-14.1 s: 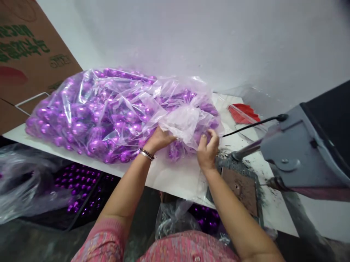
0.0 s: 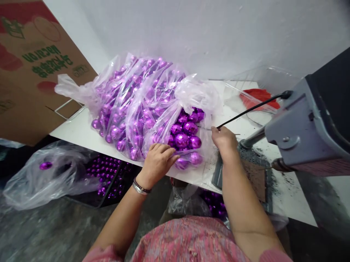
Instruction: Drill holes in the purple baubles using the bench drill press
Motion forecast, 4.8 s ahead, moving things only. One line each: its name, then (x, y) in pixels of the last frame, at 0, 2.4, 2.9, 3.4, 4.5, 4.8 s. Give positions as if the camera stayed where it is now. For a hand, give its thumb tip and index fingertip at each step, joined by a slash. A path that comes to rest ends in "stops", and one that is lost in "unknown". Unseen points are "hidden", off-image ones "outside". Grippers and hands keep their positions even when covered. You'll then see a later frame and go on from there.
large plastic bag of purple baubles: (120, 102) hidden hidden (130, 102) stops
faceted purple bauble: hidden hidden hidden (206, 148) (237, 200) (239, 202)

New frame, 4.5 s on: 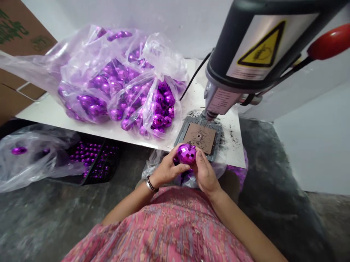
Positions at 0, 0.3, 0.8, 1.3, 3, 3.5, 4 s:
faceted purple bauble: (186, 154) (187, 154) (185, 136) (194, 129) (201, 131) stops
left hand: (191, 167)/(187, 145) (191, 164)/(186, 143) (193, 139)/(188, 134) (199, 134)/(195, 127) (204, 140)/(203, 127) stops
right hand: (185, 157)/(186, 146) (194, 162)/(194, 147) (209, 160)/(208, 151) (226, 166)/(223, 162) (212, 126)/(214, 126) unknown

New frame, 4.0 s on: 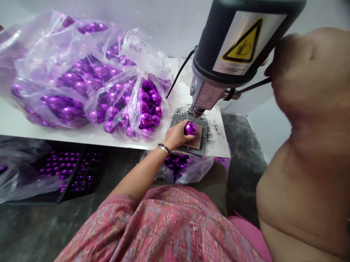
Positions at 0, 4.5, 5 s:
faceted purple bauble: (190, 130) (183, 127) (188, 128)

